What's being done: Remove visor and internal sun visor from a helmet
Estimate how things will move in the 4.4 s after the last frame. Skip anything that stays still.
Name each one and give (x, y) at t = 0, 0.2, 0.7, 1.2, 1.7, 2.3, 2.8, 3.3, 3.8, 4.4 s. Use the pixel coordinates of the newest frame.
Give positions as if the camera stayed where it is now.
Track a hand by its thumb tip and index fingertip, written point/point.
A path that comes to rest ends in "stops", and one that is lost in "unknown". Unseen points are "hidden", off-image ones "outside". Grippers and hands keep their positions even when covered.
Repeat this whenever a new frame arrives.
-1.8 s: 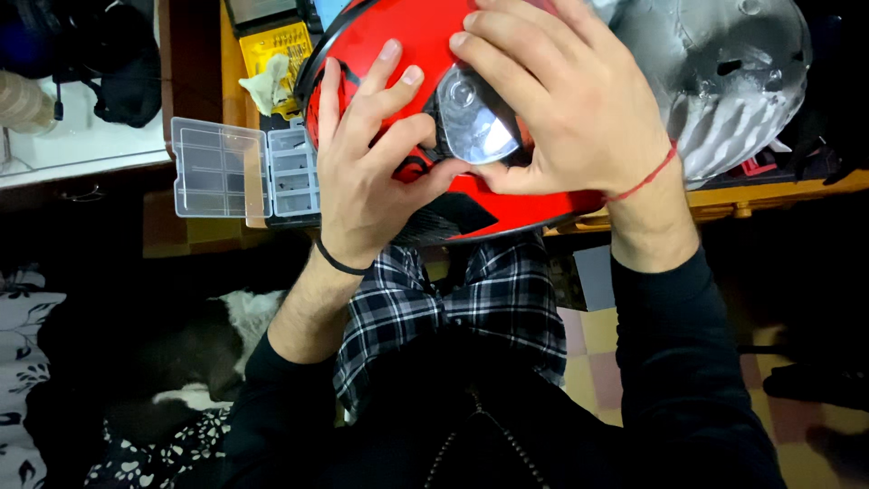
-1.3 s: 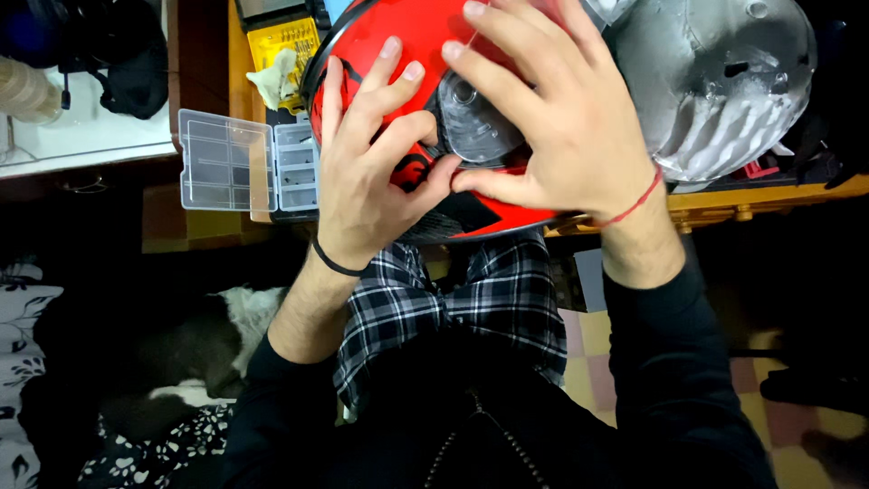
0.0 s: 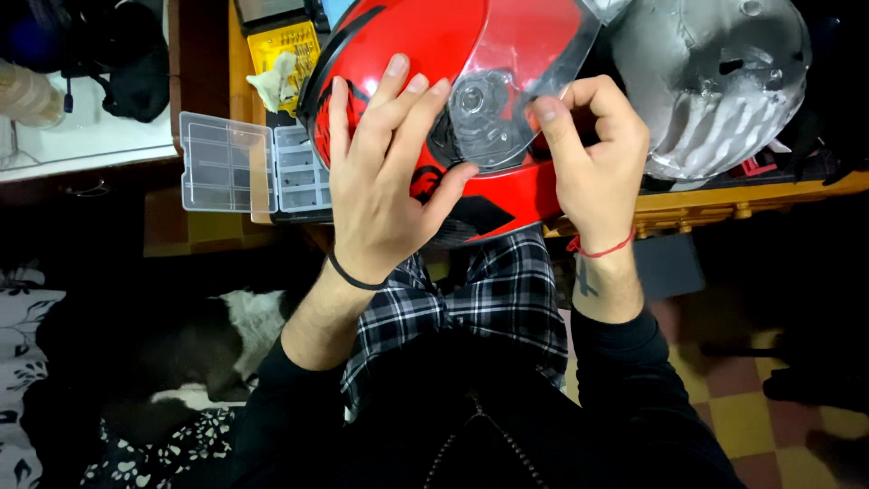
left hand: (475, 155)/(444, 89) (495, 164)/(453, 82) (495, 157)/(459, 94) (495, 169)/(445, 90) (493, 170)/(445, 147) (497, 196)/(444, 148) (499, 185)/(451, 119) (453, 123)/(444, 105) (460, 155)/(447, 117) (451, 125)/(449, 121)
right hand: (546, 97)/(552, 121) (542, 99)/(556, 117) (570, 69)/(578, 79) (571, 67)/(574, 79) (572, 78)/(570, 128) (477, 177)/(506, 103) (474, 172)/(499, 88) (483, 166)/(523, 89) (463, 150)/(540, 80) (474, 141)/(536, 73)

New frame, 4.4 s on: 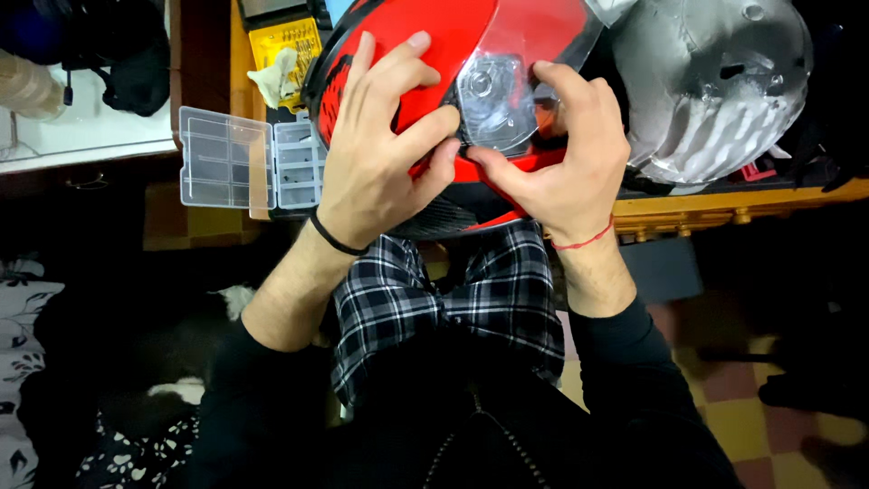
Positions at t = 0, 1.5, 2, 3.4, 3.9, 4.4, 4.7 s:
clear helmet visor: (540, 33) (543, 39) (541, 45) (555, 46) (563, 55) (572, 72) (572, 70)
left hand: (451, 128)/(449, 123) (449, 128)/(450, 130) (442, 129)/(436, 99) (489, 228)/(448, 144) (507, 188)/(450, 141) (502, 164)/(448, 142) (487, 150)/(443, 134)
right hand: (474, 143)/(537, 78) (456, 146)/(534, 89) (450, 170)/(530, 94) (662, 8)/outside (653, 9)/outside (663, 39)/(637, 1) (644, 37)/(646, 25)

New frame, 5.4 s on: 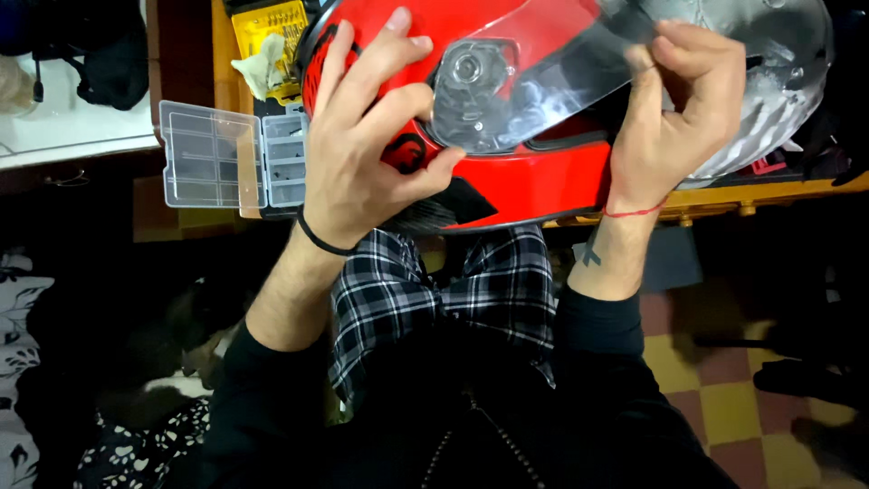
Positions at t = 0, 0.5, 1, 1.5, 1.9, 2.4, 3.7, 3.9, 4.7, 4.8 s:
red and black motorcycle helmet: (456, 87) (453, 71) (458, 83) (424, 76) (416, 75) (460, 44) (480, 20) outside (471, 20) (471, 20)
clear helmet visor: (581, 65) (598, 50) (648, 41) (657, 38) (775, 53) hidden (684, 97) (664, 105) (575, 115) (562, 122)
left hand: (466, 141)/(428, 121) (437, 106)/(400, 94) (438, 134)/(394, 116) (353, 134)/(368, 109) (335, 143)/(354, 111) (375, 61)/(398, 28) (460, 57)/outside (461, 53)/outside (417, 95)/(456, 30) (476, 185)/(481, 69)
right hand: (638, 41)/(650, 55) (674, 49)/(682, 69) (715, 50)/(715, 70) (740, 38)/(748, 49) outside outside (771, 60)/(786, 71) (731, 68)/(738, 76) (597, 71)/(624, 76) (564, 76)/(584, 86)

